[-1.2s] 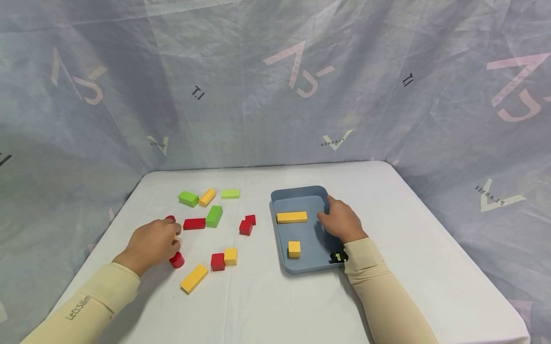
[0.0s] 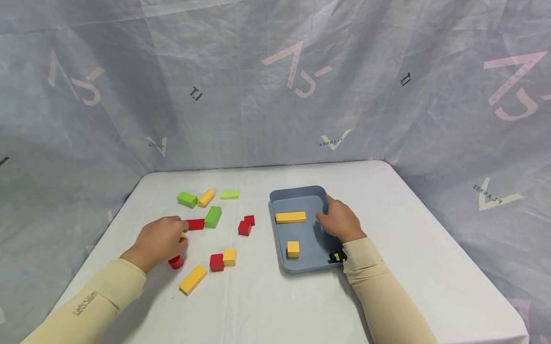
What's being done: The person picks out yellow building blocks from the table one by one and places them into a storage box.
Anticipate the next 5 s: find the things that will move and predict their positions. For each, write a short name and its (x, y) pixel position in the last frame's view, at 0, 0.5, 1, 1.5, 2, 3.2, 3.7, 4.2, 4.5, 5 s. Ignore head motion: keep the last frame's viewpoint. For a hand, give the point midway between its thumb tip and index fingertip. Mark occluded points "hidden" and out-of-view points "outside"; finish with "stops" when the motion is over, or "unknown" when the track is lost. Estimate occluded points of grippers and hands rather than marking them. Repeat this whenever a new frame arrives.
yellow cylinder block: (183, 236) (191, 234) (197, 232) (203, 230) (214, 224) (230, 215) (238, 213) (255, 206) (261, 206) (271, 204)
left hand: (185, 239) (189, 236) (196, 234) (200, 234) (214, 229) (231, 217) (241, 213) (258, 206) (263, 205) (272, 203)

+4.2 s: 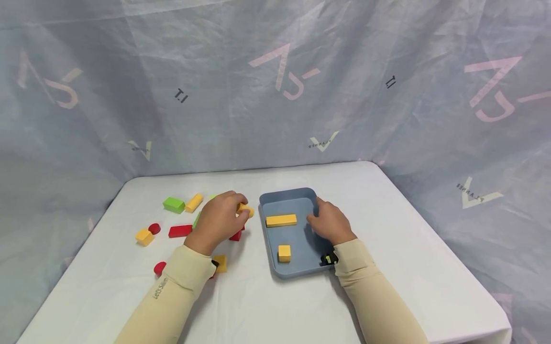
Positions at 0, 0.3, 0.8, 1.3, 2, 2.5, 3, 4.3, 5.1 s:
yellow cylinder block: (244, 210) (251, 210) (261, 208) (270, 211) (280, 222) (284, 226) (284, 229) (283, 233) (284, 234)
left hand: (248, 210) (253, 209) (262, 207) (270, 212) (279, 224) (280, 230) (281, 233) (279, 236) (280, 238)

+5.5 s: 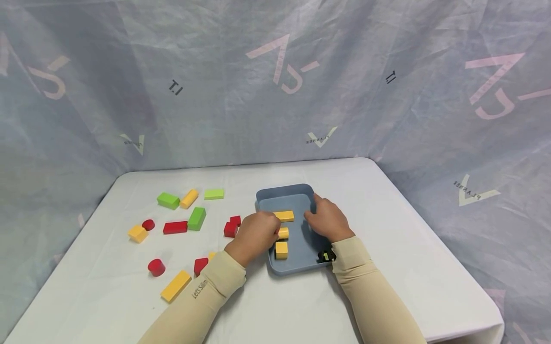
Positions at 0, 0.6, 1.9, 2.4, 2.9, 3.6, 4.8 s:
left hand: (276, 236) (279, 232) (235, 196) (218, 195) (213, 196) (205, 198) (198, 205)

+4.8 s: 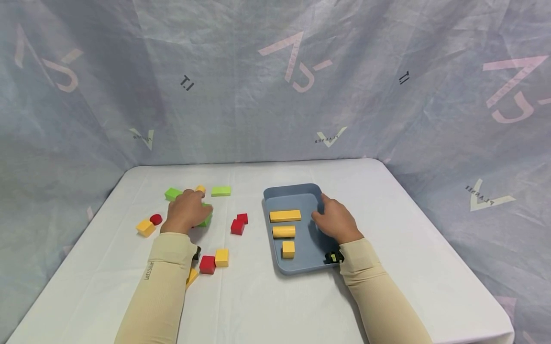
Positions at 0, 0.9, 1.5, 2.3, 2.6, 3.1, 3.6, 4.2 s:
yellow cylinder block: (200, 190) (197, 191) (197, 193) (200, 192) (201, 191) (203, 190) (207, 187) (213, 182)
left hand: (206, 202) (206, 204) (206, 205) (205, 201) (200, 194) (201, 191) (204, 182) (211, 183)

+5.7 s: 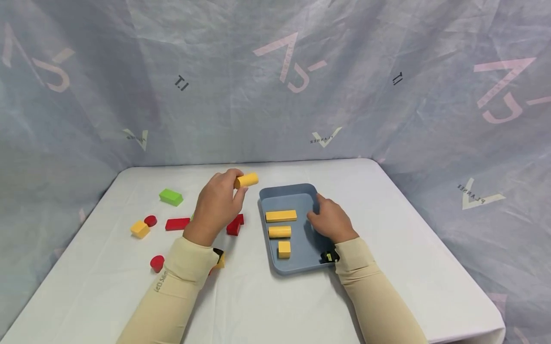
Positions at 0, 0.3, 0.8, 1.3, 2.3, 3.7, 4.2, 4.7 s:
yellow cylinder block: (246, 181) (257, 190) (270, 201) (274, 211) (277, 221) (282, 227) stops
left hand: (244, 183) (254, 191) (265, 202) (272, 211) (273, 217) (271, 227) stops

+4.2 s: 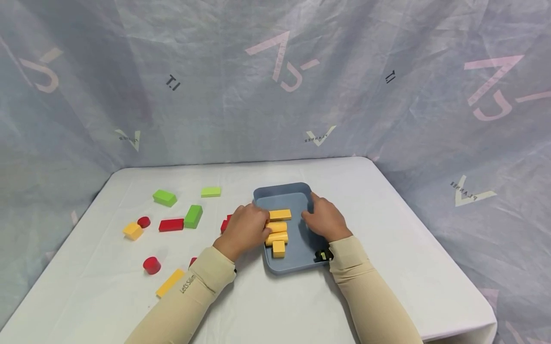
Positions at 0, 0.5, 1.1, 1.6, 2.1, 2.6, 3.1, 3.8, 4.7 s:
left hand: (267, 228) (268, 228) (266, 225) (253, 215) (230, 218) (207, 218) (180, 219) (157, 212) (145, 219)

